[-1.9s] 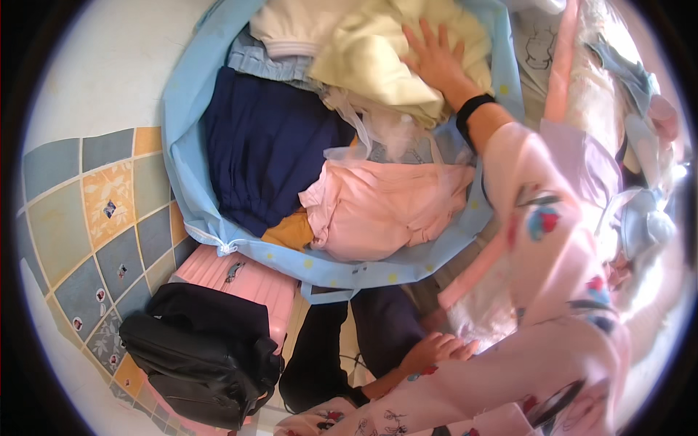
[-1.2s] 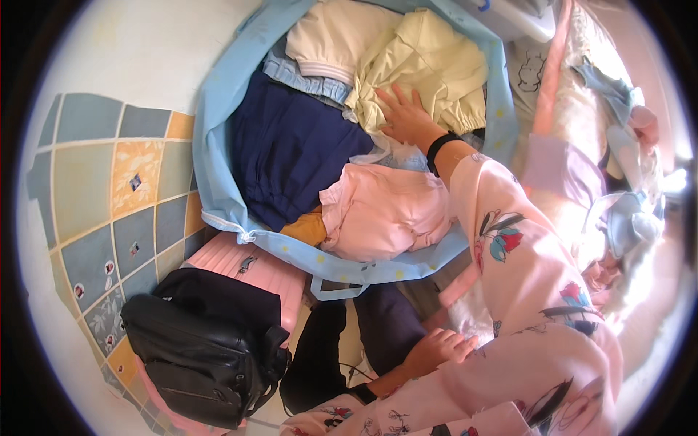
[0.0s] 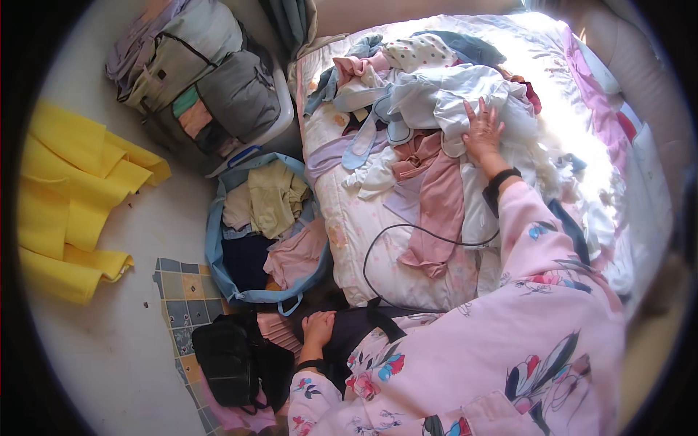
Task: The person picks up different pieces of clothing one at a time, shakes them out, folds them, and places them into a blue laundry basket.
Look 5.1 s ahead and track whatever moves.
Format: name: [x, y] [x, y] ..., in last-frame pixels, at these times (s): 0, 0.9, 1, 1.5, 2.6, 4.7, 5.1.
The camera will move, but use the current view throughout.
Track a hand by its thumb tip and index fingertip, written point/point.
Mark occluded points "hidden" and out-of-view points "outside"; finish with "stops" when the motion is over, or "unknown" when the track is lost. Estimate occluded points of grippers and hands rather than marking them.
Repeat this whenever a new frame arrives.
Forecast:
navy and white tulle dress: [453, 104] [302, 337] [295, 343] [300, 368] [302, 387] [288, 349] [294, 353]
left hand: [333, 315]/[334, 312] [249, 390]/[245, 380] [250, 407]/[248, 395] [262, 417]/[263, 404] [285, 433]/[287, 414] [265, 411]/[262, 402] [270, 397]/[239, 400]
right hand: [465, 133]/[467, 113] [275, 302]/[273, 318] [269, 273]/[269, 295] [303, 303]/[308, 303] [316, 386]/[298, 389] [276, 307]/[267, 303] [264, 344]/[249, 340]

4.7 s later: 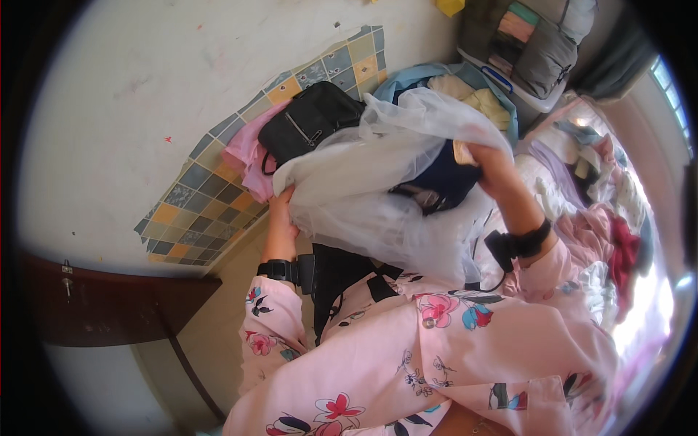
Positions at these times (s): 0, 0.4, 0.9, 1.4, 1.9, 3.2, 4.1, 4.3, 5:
navy and white tulle dress: [398, 180] [413, 188] [426, 181] [416, 189] [404, 192] [342, 191] [373, 207] [368, 215] [353, 219]
left hand: [293, 184]/[298, 177] [341, 180]/[316, 147] [312, 161]/[315, 167] [348, 171]/[343, 180] [377, 170]/[365, 147] [275, 181]/[287, 165] [363, 248]/[377, 218] [330, 247]/[333, 226] [293, 234]/[293, 204]
right hand: [465, 152]/[458, 142] [435, 151]/[425, 134] [486, 113]/[481, 102] [457, 113]/[457, 100] [394, 152]/[386, 131] [385, 170]/[381, 136] [376, 288]/[371, 286] [376, 289]/[369, 280] [386, 206]/[381, 184]

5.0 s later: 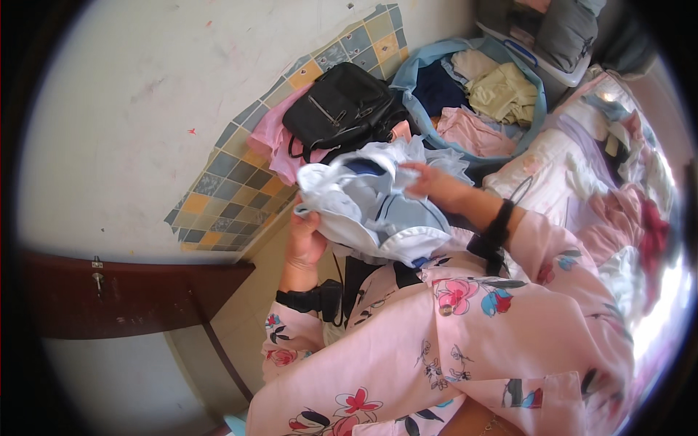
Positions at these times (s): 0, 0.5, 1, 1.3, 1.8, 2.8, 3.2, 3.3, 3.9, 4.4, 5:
navy and white tulle dress: [376, 198] [380, 201] [383, 197] [395, 192] [399, 198] [352, 90] [363, 84] [365, 82] [368, 82] [349, 78] [395, 214]
left hand: [315, 215]/[315, 187] [325, 233]/[315, 217] [325, 228]/[320, 208] [370, 229]/[372, 203] [361, 224]/[361, 215] [201, 18]/outside [227, 26]/[224, 13] [209, 41]/[212, 26] [203, 34]/[204, 20] [184, 94]/[185, 69] [353, 303]/[354, 295]
right hand: [410, 183]/[405, 162] [480, 194]/[473, 183] [396, 241]/[380, 223] [402, 243]/[392, 233] [448, 216]/[442, 202] outside outside outside outside [463, 23]/[455, 8] [484, 244]/[475, 236]

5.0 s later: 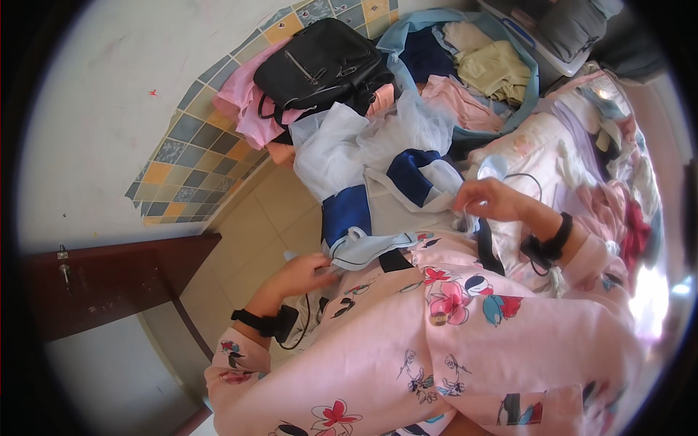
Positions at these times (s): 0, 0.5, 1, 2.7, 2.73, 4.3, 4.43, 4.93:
navy and white tulle dress: [376, 180] [373, 181] [377, 176] [372, 175] [373, 175] [352, 143] [363, 172] [371, 171]
left hand: [331, 274]/[332, 265] [358, 242]/[357, 230] [366, 247]/[368, 231] [349, 245]/[328, 209] [349, 245]/[330, 210] [298, 191]/[293, 186] [321, 233]/[322, 229] [364, 214]/[358, 195]
right hand: [467, 214]/[459, 205] [449, 205]/[443, 189] [440, 229]/[428, 220] [443, 218]/[417, 187] [446, 218]/[418, 187] [445, 127]/[424, 114] [440, 168]/[422, 159] [430, 163]/[420, 149]

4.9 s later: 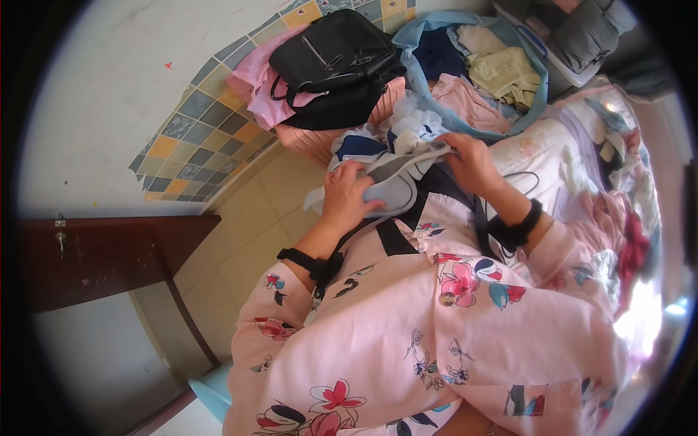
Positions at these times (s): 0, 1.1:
navy and white tulle dress: [387, 158] [394, 180]
left hand: [374, 202]/[370, 181] [338, 289]/[350, 269]
right hand: [448, 157]/[440, 141] [488, 259]/[468, 238]

